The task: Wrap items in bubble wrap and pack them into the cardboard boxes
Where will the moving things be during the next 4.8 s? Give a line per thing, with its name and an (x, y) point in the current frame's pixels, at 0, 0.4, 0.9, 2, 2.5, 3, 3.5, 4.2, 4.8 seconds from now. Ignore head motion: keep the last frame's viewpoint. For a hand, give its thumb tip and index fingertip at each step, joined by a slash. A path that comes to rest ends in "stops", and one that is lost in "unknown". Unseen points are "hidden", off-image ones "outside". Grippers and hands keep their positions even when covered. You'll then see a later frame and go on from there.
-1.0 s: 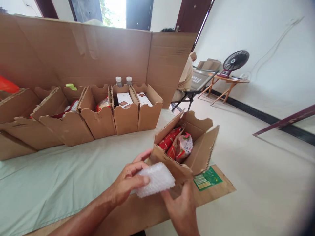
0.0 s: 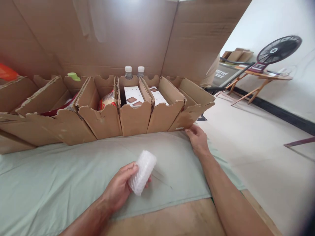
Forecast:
open cardboard box with red snack packets: (192, 106) (144, 118) stops
bubble wrap sheet: (143, 172) (141, 183) (119, 203) (127, 195) (127, 188) stops
bubble wrap sheet: hidden hidden hidden hidden hidden hidden (186, 108) (108, 182) (110, 208)
left hand: (140, 164)/(146, 169) (143, 178)/(150, 183) (114, 233)/(104, 172) (74, 205)/(80, 201) (101, 189)/(107, 179) (99, 187)/(107, 179) (89, 184)/(95, 174) (65, 222)/(75, 193) outside
right hand: (185, 128)/(187, 124) (148, 188)/(142, 169) (112, 196)/(115, 206) (165, 168)/(164, 176) (167, 98)/(163, 100) (153, 112)/(152, 117) (195, 86)/(186, 98) outside/(89, 215) outside

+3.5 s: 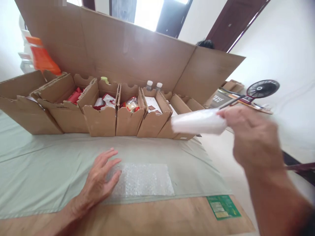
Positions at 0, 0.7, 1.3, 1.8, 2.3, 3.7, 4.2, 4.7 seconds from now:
bubble wrap sheet: (198, 123) (122, 175) (128, 195) (149, 181) (140, 165) stops
left hand: (118, 170)/(123, 163) (113, 190)/(113, 173) (92, 218)/(89, 172) (76, 188)/(80, 184) (109, 164)/(114, 152) (121, 186)/(126, 171) stops
right hand: (215, 112)/(206, 117) (127, 216)/(123, 192) (120, 213)/(107, 211) (178, 176)/(181, 173) (166, 159)/(172, 151) (158, 101)/(159, 107) unknown

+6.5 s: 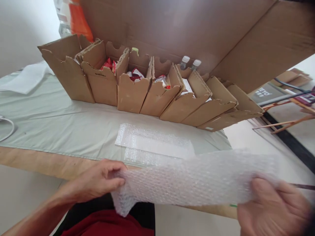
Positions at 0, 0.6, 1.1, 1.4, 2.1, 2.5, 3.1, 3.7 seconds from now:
bubble wrap sheet: (190, 182) (155, 152) stops
bubble wrap sheet: hidden hidden hidden hidden hidden hidden (191, 85) (151, 170)
left hand: (124, 180)/(127, 180) (129, 143)/(133, 134) (140, 160)/(147, 146) (136, 158)/(145, 145) (142, 161)/(148, 144) (136, 160)/(147, 144) (139, 150)/(143, 130) (147, 189)/(156, 164)
right hand: (241, 175)/(249, 173) (198, 167)/(206, 158) (169, 156)/(170, 145) (187, 144)/(185, 134) (162, 79)/(164, 83) unknown

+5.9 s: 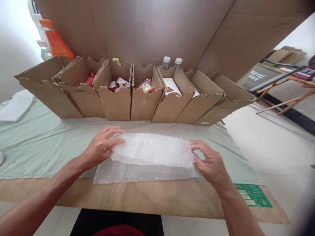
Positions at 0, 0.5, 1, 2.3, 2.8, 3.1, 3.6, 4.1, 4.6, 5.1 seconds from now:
bubble wrap sheet: (110, 85) (110, 85) (110, 85) (110, 85) (110, 69) (111, 51) (118, 192) (151, 170) (162, 205) (148, 161)
left hand: (111, 141)/(124, 142) (115, 157)/(129, 152) (127, 157)/(138, 153) (139, 162)/(141, 144) (138, 159)/(140, 143) (136, 160)/(140, 142) (124, 168)/(123, 151) (121, 162)/(114, 141) (123, 191)/(133, 196) (105, 150)/(106, 144)
right hand: (190, 152)/(186, 153) (177, 149)/(178, 143) (168, 139)/(164, 133) (121, 71)/(118, 75) (111, 82)/(111, 79) (121, 53)/(124, 47) (149, 177)/(140, 161) (169, 176)/(166, 169) (169, 198)/(161, 184) (189, 161)/(189, 160)

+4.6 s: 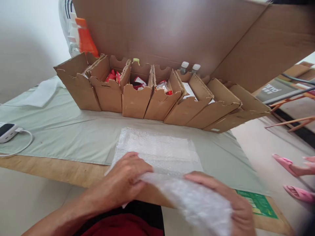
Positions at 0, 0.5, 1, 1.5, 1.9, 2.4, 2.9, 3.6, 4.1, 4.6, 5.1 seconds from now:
bubble wrap sheet: (185, 197) (163, 159) (163, 155) (163, 155) (163, 155) (163, 155) (163, 155) (163, 155) (163, 155) (163, 155) hidden
bubble wrap sheet: hidden hidden hidden hidden hidden hidden (146, 135) (158, 182) (176, 223) (180, 177) (159, 146)
left hand: (145, 181)/(153, 187) (124, 143)/(124, 139) (148, 163)/(153, 150) (152, 164)/(153, 146) (149, 161)/(150, 145) (146, 158)/(146, 150) (128, 153)/(137, 136) (136, 169)/(143, 185) (162, 208)/(188, 209) (120, 145)/(118, 148) (124, 134)/(124, 124)
right hand: (196, 189)/(186, 178) (203, 163)/(201, 163) (171, 160)/(176, 145) (178, 147)/(177, 139) (117, 67)/(113, 66) (115, 82)/(114, 85) (167, 121)/(165, 128) (182, 185)/(176, 174) (183, 227)/(172, 216) (229, 186)/(226, 186) (198, 142)/(199, 136)

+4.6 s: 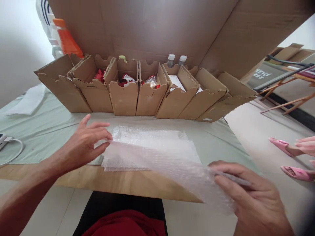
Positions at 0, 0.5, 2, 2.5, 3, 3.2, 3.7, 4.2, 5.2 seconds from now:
bubble wrap sheet: (170, 167) (152, 140) (152, 140) (152, 140) (152, 140) (152, 140) (152, 140) hidden hidden
bubble wrap sheet: hidden hidden hidden (48, 49) (91, 152) (114, 174) (153, 162) (159, 151) (159, 151)
left hand: (108, 142)/(108, 145) (116, 132)/(116, 122) (114, 144)/(114, 134) (107, 142)/(111, 133) (95, 171)/(99, 137) (102, 186)/(120, 163) (129, 162)/(126, 149) (133, 141)/(129, 129) (155, 135)/(140, 135)
right hand: (212, 170)/(211, 170) (188, 132)/(190, 127) unknown

